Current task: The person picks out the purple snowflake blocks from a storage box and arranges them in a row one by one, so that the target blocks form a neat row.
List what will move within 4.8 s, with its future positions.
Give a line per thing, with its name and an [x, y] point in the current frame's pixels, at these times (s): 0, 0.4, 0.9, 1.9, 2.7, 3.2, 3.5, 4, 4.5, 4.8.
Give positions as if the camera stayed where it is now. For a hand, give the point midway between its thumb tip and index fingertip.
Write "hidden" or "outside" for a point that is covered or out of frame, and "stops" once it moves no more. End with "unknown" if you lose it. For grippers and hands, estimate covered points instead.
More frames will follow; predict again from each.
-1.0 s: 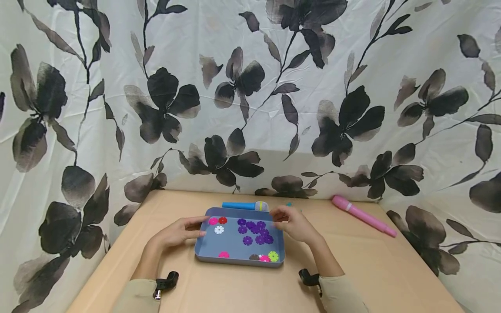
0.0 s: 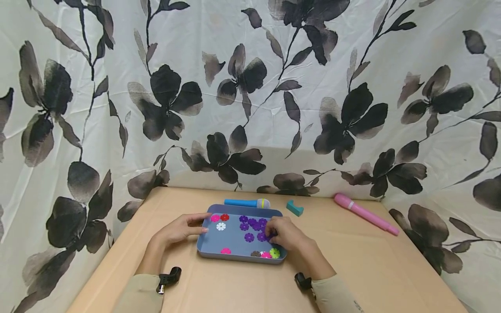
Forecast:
purple snowflake block: [269, 235] [271, 227] [291, 218] [293, 234] stops
right hand: [267, 240] [270, 229] [289, 220] [291, 238] [286, 230] [272, 216] [261, 223] [260, 236] [259, 238] [260, 240]

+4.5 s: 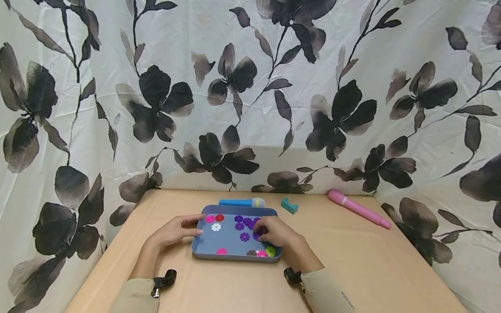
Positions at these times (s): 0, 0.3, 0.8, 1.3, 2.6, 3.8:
purple snowflake block: [257, 236] [257, 236] [257, 237] [262, 230] [297, 230] [296, 238]
right hand: [254, 238] [255, 239] [255, 239] [259, 232] [297, 232] [297, 231]

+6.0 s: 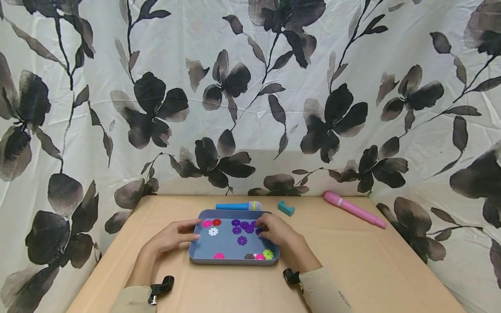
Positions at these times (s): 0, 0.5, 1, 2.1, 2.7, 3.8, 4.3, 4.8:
purple snowflake block: [259, 232] [258, 233] [257, 237] [278, 227] [295, 222] [304, 237] stops
right hand: [256, 233] [255, 237] [256, 239] [277, 227] [295, 222] [303, 241] [302, 242] [298, 230]

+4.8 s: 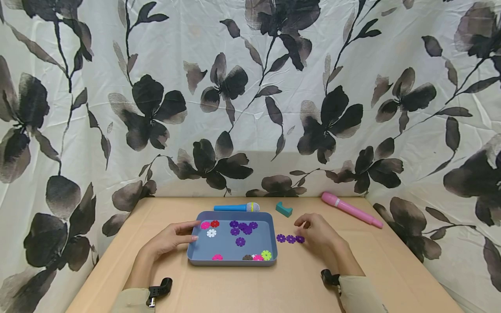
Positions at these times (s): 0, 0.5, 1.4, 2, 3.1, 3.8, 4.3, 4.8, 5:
purple snowflake block: [248, 230] [248, 230] [248, 230] [247, 229] [248, 233] [258, 228] [281, 222] [297, 221] [299, 224]
right hand: [296, 231] [279, 221] [246, 225] [244, 233] [247, 235] [254, 228] [281, 224] [297, 223] [299, 226]

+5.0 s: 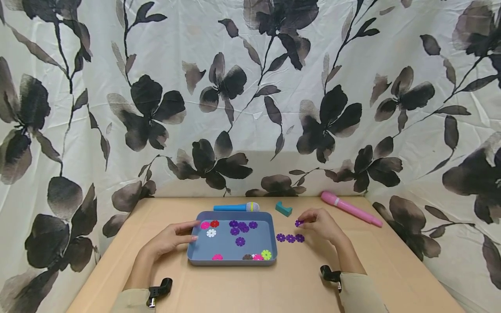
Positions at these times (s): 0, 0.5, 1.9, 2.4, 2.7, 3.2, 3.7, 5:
purple snowflake block: [298, 223] [306, 231] [309, 237] stops
right hand: [299, 225] [307, 233] [307, 240] [295, 219] [282, 217] [259, 218] [243, 222] [237, 244]

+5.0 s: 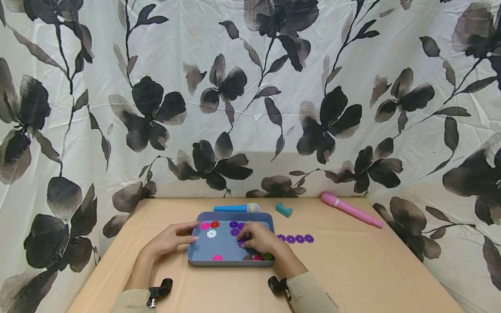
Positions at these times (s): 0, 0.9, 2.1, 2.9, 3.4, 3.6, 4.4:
purple snowflake block: [241, 242] [251, 233] [299, 221] [316, 232] [318, 236] stops
right hand: [237, 245] [246, 235] [297, 222] [316, 234] [316, 239] [316, 240] [313, 226]

